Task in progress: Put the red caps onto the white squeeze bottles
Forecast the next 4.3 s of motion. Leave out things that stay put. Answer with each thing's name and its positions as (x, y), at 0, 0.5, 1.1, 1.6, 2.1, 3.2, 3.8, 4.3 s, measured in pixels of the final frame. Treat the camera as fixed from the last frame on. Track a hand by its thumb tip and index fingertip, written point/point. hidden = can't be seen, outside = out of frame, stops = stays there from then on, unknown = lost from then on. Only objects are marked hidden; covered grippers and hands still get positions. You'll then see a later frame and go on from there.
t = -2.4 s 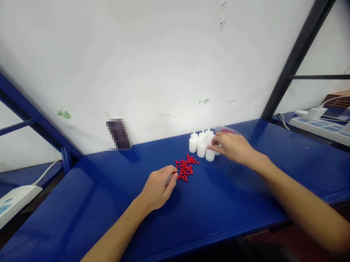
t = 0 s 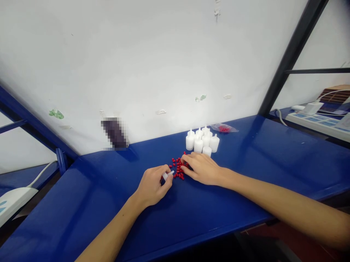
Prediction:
white nozzle lid: hidden hidden hidden hidden (171, 179) (156, 168) (163, 171) (173, 175)
left hand: (172, 175)/(169, 181) (179, 181)/(178, 169) (157, 169)/(164, 174) (167, 169)/(175, 162) (177, 182)/(186, 174) (156, 161)/(160, 167) (168, 171)/(170, 165) (178, 182)/(178, 163)
right hand: (183, 166)/(187, 166) (179, 171)/(182, 176) (210, 143)/(217, 148) (206, 141)/(210, 145) (178, 181)/(178, 184) (181, 165)/(191, 173) (180, 168)/(182, 168) (179, 169)/(180, 176)

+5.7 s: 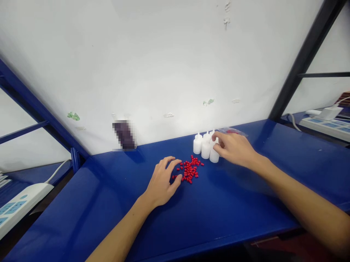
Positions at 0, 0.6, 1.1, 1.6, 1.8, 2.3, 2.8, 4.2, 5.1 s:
white nozzle lid: hidden hidden hidden hidden hidden (211, 176) (194, 210) (155, 162) (158, 161)
left hand: (180, 174)/(182, 162) (205, 180)/(202, 158) (204, 176)/(208, 164) (196, 173)/(200, 161) (177, 166)/(183, 161) (177, 175)/(181, 170) (176, 170)/(177, 168) (156, 158)/(154, 160) (183, 174)/(186, 172)
right hand: (217, 144)/(215, 142) (217, 147)/(212, 140) (214, 138)/(217, 140) (214, 143)/(217, 141) (213, 150)/(217, 148) (216, 186)/(210, 178) (200, 225)/(188, 224) (190, 182)/(200, 190) (195, 172)/(194, 178)

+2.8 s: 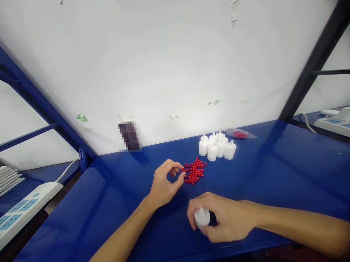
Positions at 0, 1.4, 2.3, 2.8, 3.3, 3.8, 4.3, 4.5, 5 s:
white nozzle lid: (202, 216) (161, 164) (164, 163) (164, 163) (164, 163) (164, 163) (164, 163) (164, 163) hidden
white nozzle lid: hidden hidden (208, 181) (208, 187) (182, 167) (164, 154) (163, 157) (164, 159) (164, 161)
left hand: (183, 173)/(183, 170) (161, 159)/(159, 162) (190, 177)/(193, 175) (200, 190)/(205, 191) (200, 195)/(208, 198) (159, 153)/(158, 155) (163, 156)/(160, 157) (164, 156)/(161, 156) (178, 174)/(177, 176)
right hand: (208, 231)/(196, 230) (197, 186)/(207, 194) (203, 176)/(201, 182) (199, 191)/(198, 186) (201, 196)/(197, 190) (195, 167)/(191, 161) (198, 212)/(191, 216) (192, 215)/(195, 208) (200, 216)/(195, 215)

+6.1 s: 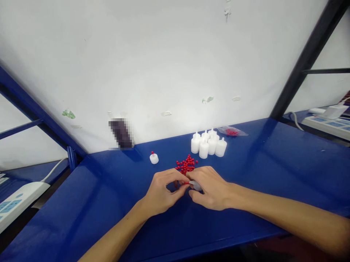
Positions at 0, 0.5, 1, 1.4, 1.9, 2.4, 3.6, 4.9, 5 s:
white nozzle lid: (196, 186) (177, 169) (161, 154) (154, 154) stops
white nozzle lid: hidden hidden hidden (202, 170) (211, 136) (205, 140) (208, 152) (203, 187) (205, 189)
stack of white nozzle lids: (203, 150) (203, 150) (203, 150) (203, 150) (203, 150) (203, 151) (206, 161) (205, 192) (206, 193)
left hand: (188, 186)/(190, 186) (188, 189)/(194, 189) (156, 155)/(156, 157) (152, 151)/(151, 150) (146, 151)/(145, 145) (174, 178)/(179, 174) (171, 170)/(173, 169) (200, 183)/(199, 183) (202, 186)/(201, 186)
right hand: (192, 192)/(198, 191) (189, 189)/(201, 194) (186, 173)/(188, 178) (189, 176)/(194, 175) (210, 141)/(207, 133) (205, 143)/(201, 139) (203, 150)/(202, 153) (192, 180)/(202, 199) (192, 183)/(203, 199)

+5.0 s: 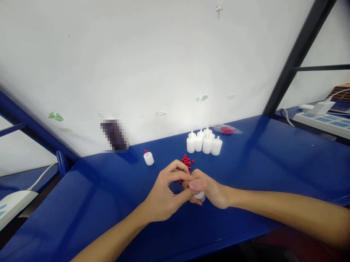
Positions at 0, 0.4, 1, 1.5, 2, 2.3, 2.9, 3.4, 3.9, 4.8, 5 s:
white nozzle lid: (199, 193) (143, 143) (147, 155) (146, 155) (146, 155) (146, 155) (146, 155) (146, 155) hidden hidden hidden
white nozzle lid: hidden (194, 184) (187, 193) (190, 172) (189, 173) (190, 178) (192, 181) (143, 148) (146, 151) (139, 149) (139, 149)
white nozzle lid: hidden hidden hidden hidden hidden hidden hidden (191, 178) (194, 174) (201, 166) (198, 169)
stack of white nozzle lids: (201, 196) (195, 185) (189, 194) (193, 174) (192, 175) (193, 178) (194, 182) (193, 178) (196, 175) (202, 169) (200, 171)
left hand: (197, 188)/(197, 188) (141, 143)/(141, 142) (148, 158)/(151, 158) (173, 182)/(173, 180) (177, 177)/(183, 174) (178, 180)/(185, 177) (182, 186)/(190, 181) (138, 147)/(138, 148) (147, 148)/(143, 143) (169, 171)/(172, 164) (171, 172)/(173, 167)
right hand: (187, 185)/(199, 201) (179, 196)/(194, 198) (181, 201)/(181, 202) (186, 178)/(180, 173) (185, 176)/(184, 173) (181, 185)/(186, 179) (182, 184)/(195, 184) (178, 184)/(189, 183) (190, 167)/(195, 180) (198, 163)/(195, 170) (193, 159)/(192, 173)

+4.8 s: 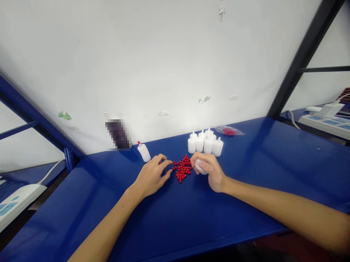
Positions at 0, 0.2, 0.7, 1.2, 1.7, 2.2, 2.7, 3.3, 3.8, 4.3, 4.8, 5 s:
white nozzle lid: (200, 166) (197, 168) (194, 176) (192, 182) (174, 169) (163, 161) (155, 158) stops
stack of white nozzle lids: (202, 169) (199, 170) (199, 183) (198, 187) (197, 183) (196, 180) (195, 177) (193, 179) hidden hidden hidden hidden
left hand: (170, 170)/(173, 164) (172, 171)/(174, 167) (180, 165)/(179, 166) (187, 174)/(188, 176) (192, 181)/(190, 179) (161, 158)/(159, 161) (171, 166)/(177, 159) (184, 174)/(183, 172) (186, 185)/(189, 185) (186, 188)/(190, 187) (185, 184)/(191, 184) (185, 184)/(192, 183)
right hand: (198, 163)/(195, 170) (193, 159)/(192, 173) (187, 161)/(189, 183) (184, 169)/(191, 190) (182, 175)/(193, 191) (182, 171)/(184, 176) (187, 168)/(191, 182) (186, 167)/(192, 187) (183, 183)/(199, 188) (186, 186)/(191, 186) (184, 184)/(190, 185) (181, 185)/(189, 184)

